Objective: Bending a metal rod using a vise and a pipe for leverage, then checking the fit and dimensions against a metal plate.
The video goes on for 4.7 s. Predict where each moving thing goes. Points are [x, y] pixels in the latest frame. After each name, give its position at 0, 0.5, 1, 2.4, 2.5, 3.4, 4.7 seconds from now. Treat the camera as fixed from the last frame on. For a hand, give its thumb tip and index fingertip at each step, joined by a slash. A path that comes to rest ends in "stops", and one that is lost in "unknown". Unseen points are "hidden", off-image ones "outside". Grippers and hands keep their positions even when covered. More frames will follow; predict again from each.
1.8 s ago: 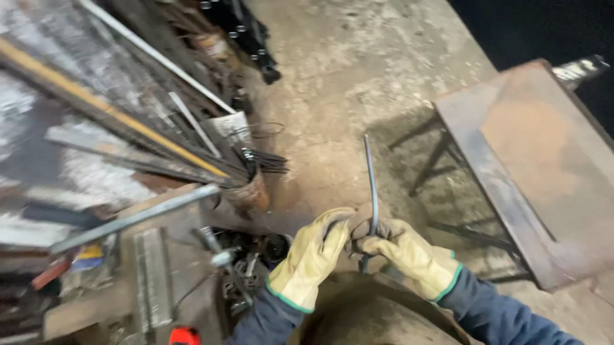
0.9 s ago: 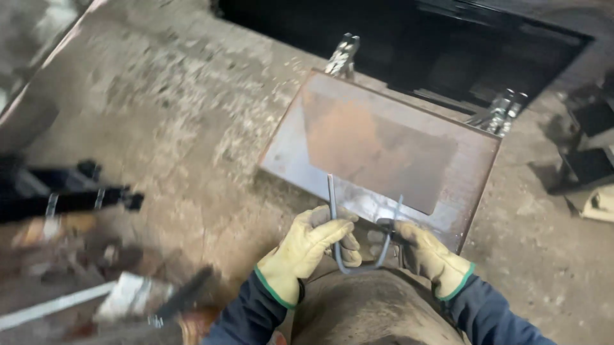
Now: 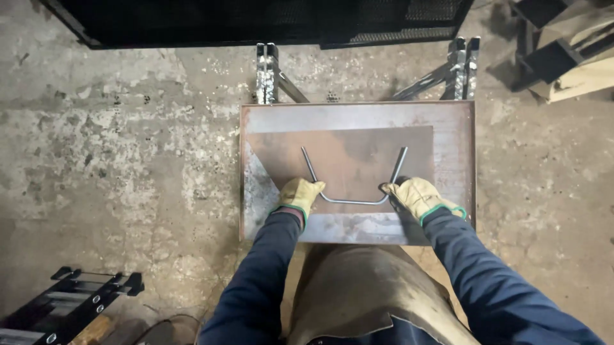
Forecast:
U-shaped bent steel rod: [354, 202] [352, 201] [353, 199] [355, 198] [355, 196] [359, 197] outside
left hand: [324, 183]/[313, 198] [320, 186]/[314, 201] [321, 185]/[315, 199] [324, 186]/[317, 202] [324, 185]/[317, 200] [329, 186]/[322, 200] outside
right hand: [384, 189]/[394, 193] [376, 183]/[390, 184] [379, 182]/[390, 181] [381, 180]/[389, 188] [381, 180]/[389, 187] [395, 162]/[404, 165] outside

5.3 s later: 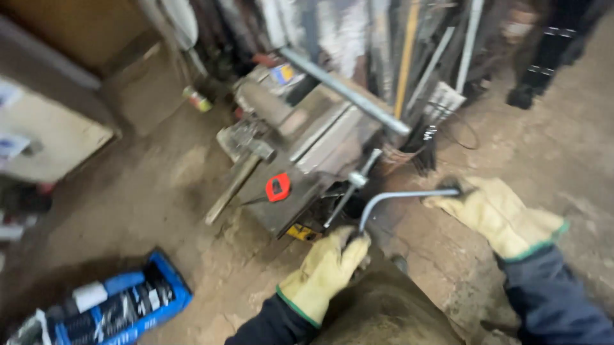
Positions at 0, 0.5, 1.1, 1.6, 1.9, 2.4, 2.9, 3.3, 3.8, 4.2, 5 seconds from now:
U-shaped bent steel rod: [413, 194] [325, 162] [330, 166] [318, 164] [315, 168] [317, 162] [318, 168] [322, 163] [339, 167] [339, 167] [370, 165]
steel vise handle: [354, 185] [354, 185] [354, 185] [354, 185] [362, 213] [365, 201] [361, 193] [365, 210] [348, 214] [361, 213] [411, 190]
left hand: [367, 241]/[362, 248] [304, 205]/[303, 214] [299, 190]/[303, 199] [296, 190]/[304, 201] [295, 194]/[303, 201] [296, 189]/[306, 198] [298, 196]/[298, 206] [297, 193]/[308, 202] [307, 213]/[302, 214] [297, 220]/[304, 220] [347, 210]/[357, 220]
right hand: [433, 205]/[434, 197] [349, 156]/[354, 138] [357, 161]/[346, 135] [369, 195]/[362, 174] [345, 241]/[353, 246] [393, 181]/[393, 164] [404, 175]/[402, 159] [338, 262]/[332, 256] [340, 274]/[328, 251] [313, 274]/[311, 258] [435, 163]/[433, 140]

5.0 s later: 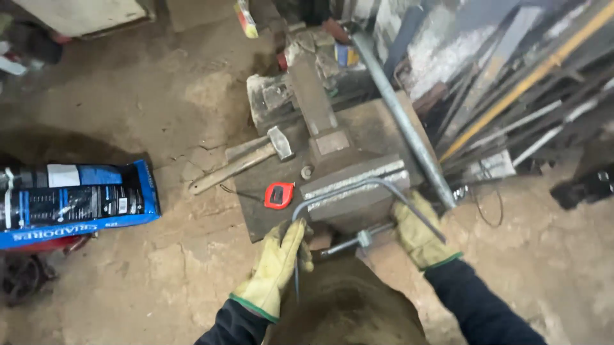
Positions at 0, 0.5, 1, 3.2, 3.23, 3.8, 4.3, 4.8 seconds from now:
U-shaped bent steel rod: [341, 190] [299, 211] [311, 175] [250, 149] stops
galvanized steel pipe: [403, 120] [403, 120] [414, 130] [268, 244] [267, 242] [261, 257] [341, 218] [391, 120]
steel vise handle: [363, 239] [326, 255] [317, 208] stops
left hand: [301, 220]/[308, 231] [259, 231]/[271, 245] [275, 218]/[291, 232] unknown
right hand: [408, 210]/[418, 187] [426, 194]/[440, 180] [436, 211]/[444, 208] [249, 281]/[252, 283] [247, 279]/[250, 280] [261, 296]/[254, 293] [327, 234]/[320, 236] [390, 186]/[407, 167]

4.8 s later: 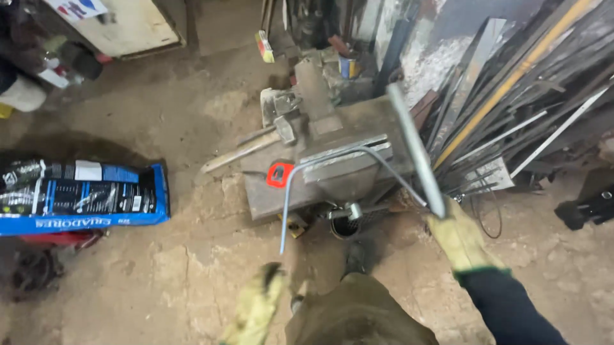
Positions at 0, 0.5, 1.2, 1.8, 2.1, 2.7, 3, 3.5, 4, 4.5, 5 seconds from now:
U-shaped bent steel rod: [331, 157] [331, 157] [281, 192] [307, 218] [444, 240] outside outside outside outside outside outside
galvanized steel pipe: [417, 150] [396, 119] [398, 143] [398, 143] [398, 143] [398, 143] hidden hidden hidden hidden hidden
steel vise handle: [355, 211] [355, 211] [310, 240] [333, 256] hidden hidden hidden hidden hidden hidden hidden
left hand: [279, 277]/[277, 266] [247, 262]/[245, 247] [266, 206]/[253, 222] [277, 236]/[284, 243] [338, 241]/[340, 254] outside outside outside outside outside outside
right hand: [414, 219]/[433, 200] [411, 183]/[432, 175] [383, 218]/[365, 227] [409, 242]/[398, 244] [405, 298]/[397, 291] outside outside outside outside outside outside

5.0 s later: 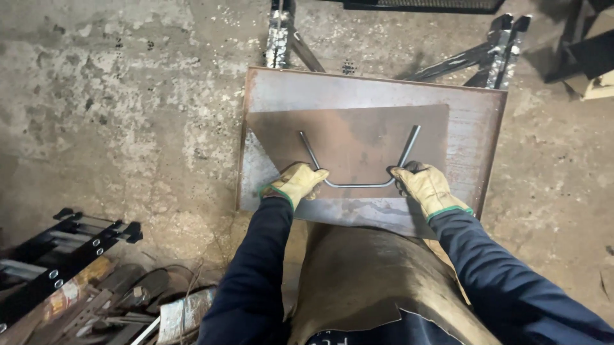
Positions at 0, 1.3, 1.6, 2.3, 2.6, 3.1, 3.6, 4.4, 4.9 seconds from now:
U-shaped bent steel rod: [360, 186] [365, 188] [366, 186] [376, 188] [443, 172] [452, 159] [442, 166] [384, 192] [377, 194]
left hand: [327, 173]/[317, 189] [334, 174]/[322, 190] [326, 158]/[305, 176] [330, 155]/[314, 154] [416, 194]/[418, 205] [516, 226]/[485, 236] [438, 201]/[433, 202] [347, 175]/[338, 192] [343, 173]/[332, 189]
right hand: [391, 170]/[398, 181] [400, 174]/[402, 178] [418, 143]/[421, 148] [416, 156]/[430, 149] [507, 108]/[491, 114] [509, 96]/[506, 106] [503, 97]/[495, 109] [414, 161]/[426, 169] [409, 171]/[421, 175]

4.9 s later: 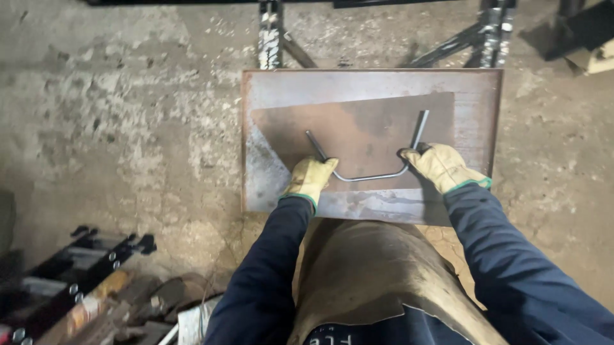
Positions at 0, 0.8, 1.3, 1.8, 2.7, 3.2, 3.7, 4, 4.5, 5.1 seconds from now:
U-shaped bent steel rod: [371, 177] [368, 176] [368, 176] [370, 177] [370, 187] [338, 257] outside outside outside outside
left hand: [336, 159]/[327, 175] [329, 152]/[318, 167] [331, 152]/[324, 164] [333, 153]/[326, 167] [326, 161]/[308, 172] [286, 266]/[274, 276] outside outside outside outside
right hand: [401, 153]/[415, 157] [400, 155]/[413, 159] [402, 154]/[412, 157] [403, 152]/[415, 167] [398, 163]/[413, 165] [337, 231]/[348, 220] outside outside outside outside

